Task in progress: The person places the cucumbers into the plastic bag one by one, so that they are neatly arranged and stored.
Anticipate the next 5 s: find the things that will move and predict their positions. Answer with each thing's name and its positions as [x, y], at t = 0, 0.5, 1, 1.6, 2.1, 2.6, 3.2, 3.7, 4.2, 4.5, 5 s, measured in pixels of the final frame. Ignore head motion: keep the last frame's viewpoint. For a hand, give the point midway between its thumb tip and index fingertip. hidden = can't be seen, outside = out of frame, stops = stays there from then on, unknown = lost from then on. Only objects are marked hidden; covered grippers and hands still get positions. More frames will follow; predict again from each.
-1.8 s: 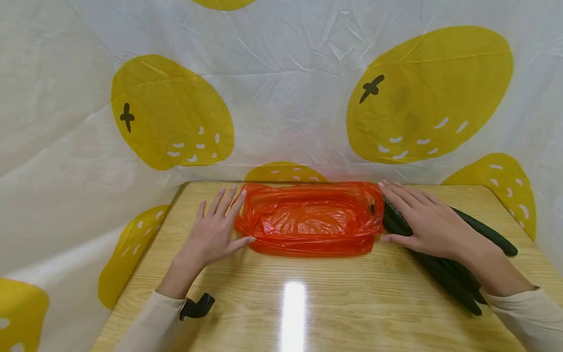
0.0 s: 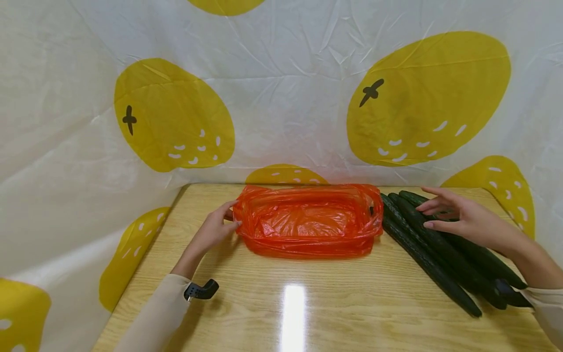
right hand: [430, 206] [435, 214] [436, 225] [431, 228] [427, 228] [427, 227] [423, 228] [423, 229] [423, 232] [420, 232] [419, 237]

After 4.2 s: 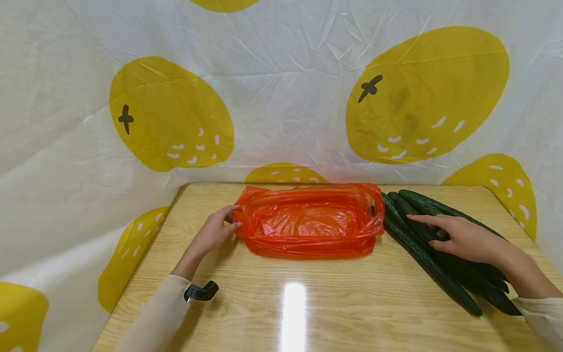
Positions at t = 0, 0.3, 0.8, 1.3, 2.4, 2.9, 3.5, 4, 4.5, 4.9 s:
slim dark green cucumber: [438, 243] [438, 243] [438, 243] [438, 244] [421, 230] [405, 214] [377, 202] [356, 198] [340, 198] [327, 196]
right hand: [425, 231] [422, 231] [421, 236] [427, 234] [415, 217] [403, 205] [378, 196] [358, 195] [343, 195] [332, 194]

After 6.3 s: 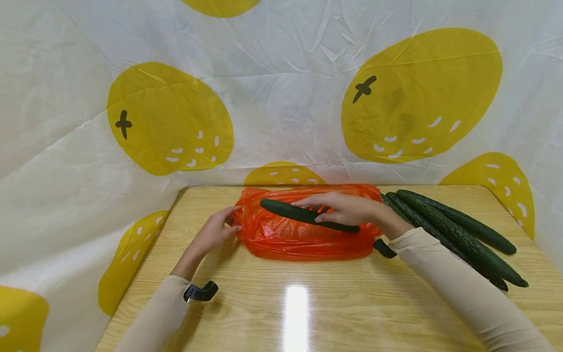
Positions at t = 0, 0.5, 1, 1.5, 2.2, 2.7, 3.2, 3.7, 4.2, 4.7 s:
slim dark green cucumber: [309, 217] [307, 223] [306, 228] [305, 234] [306, 237] stops
right hand: [311, 215] [308, 221] [303, 228] [299, 232] [300, 237] [312, 240] [312, 240] [322, 237] [343, 231] [358, 227]

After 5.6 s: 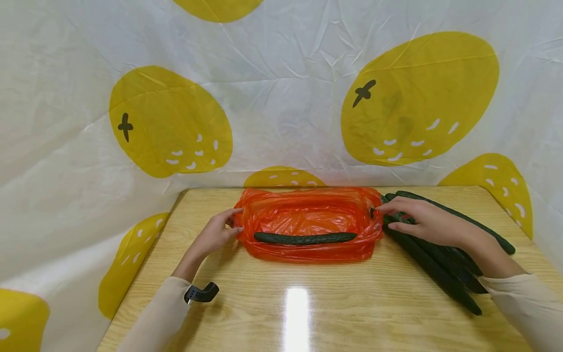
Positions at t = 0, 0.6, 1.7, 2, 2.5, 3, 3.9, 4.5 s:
right hand: [389, 221] [408, 221] [440, 216] [443, 216] [447, 224] [451, 224] [455, 232] [460, 235]

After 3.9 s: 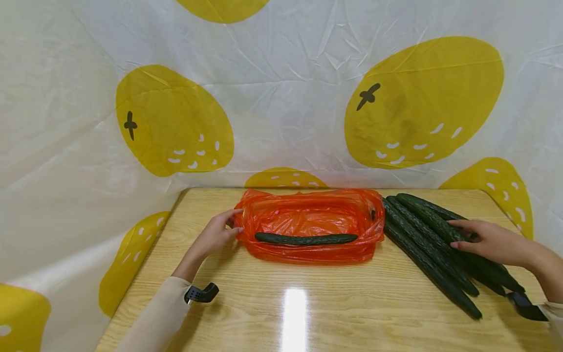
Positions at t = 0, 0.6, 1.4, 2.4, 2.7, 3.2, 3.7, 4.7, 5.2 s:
curved dark green cucumber: [458, 238] [455, 236] [442, 227] [410, 215] [394, 211] [369, 207] [351, 205] [320, 209] [314, 212]
right hand: [456, 235] [460, 237] [443, 227] [415, 216] [403, 215] [386, 215] [372, 214] [347, 215] [339, 218]

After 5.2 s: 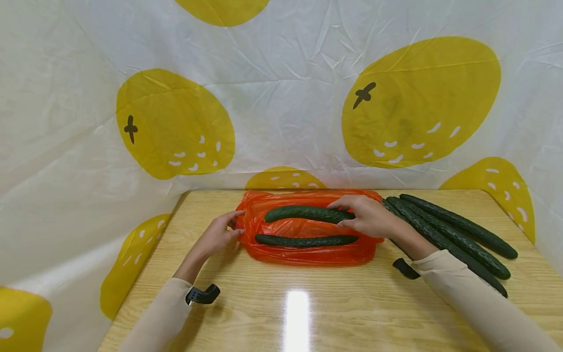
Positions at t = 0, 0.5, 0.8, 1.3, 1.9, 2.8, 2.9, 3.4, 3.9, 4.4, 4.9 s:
curved dark green cucumber: [312, 213] [307, 220] [305, 222] [304, 225] stops
right hand: [338, 218] [330, 223] [328, 225] [323, 226] [322, 227] [322, 226] [322, 227] [319, 229] [323, 225] [342, 220] [358, 221]

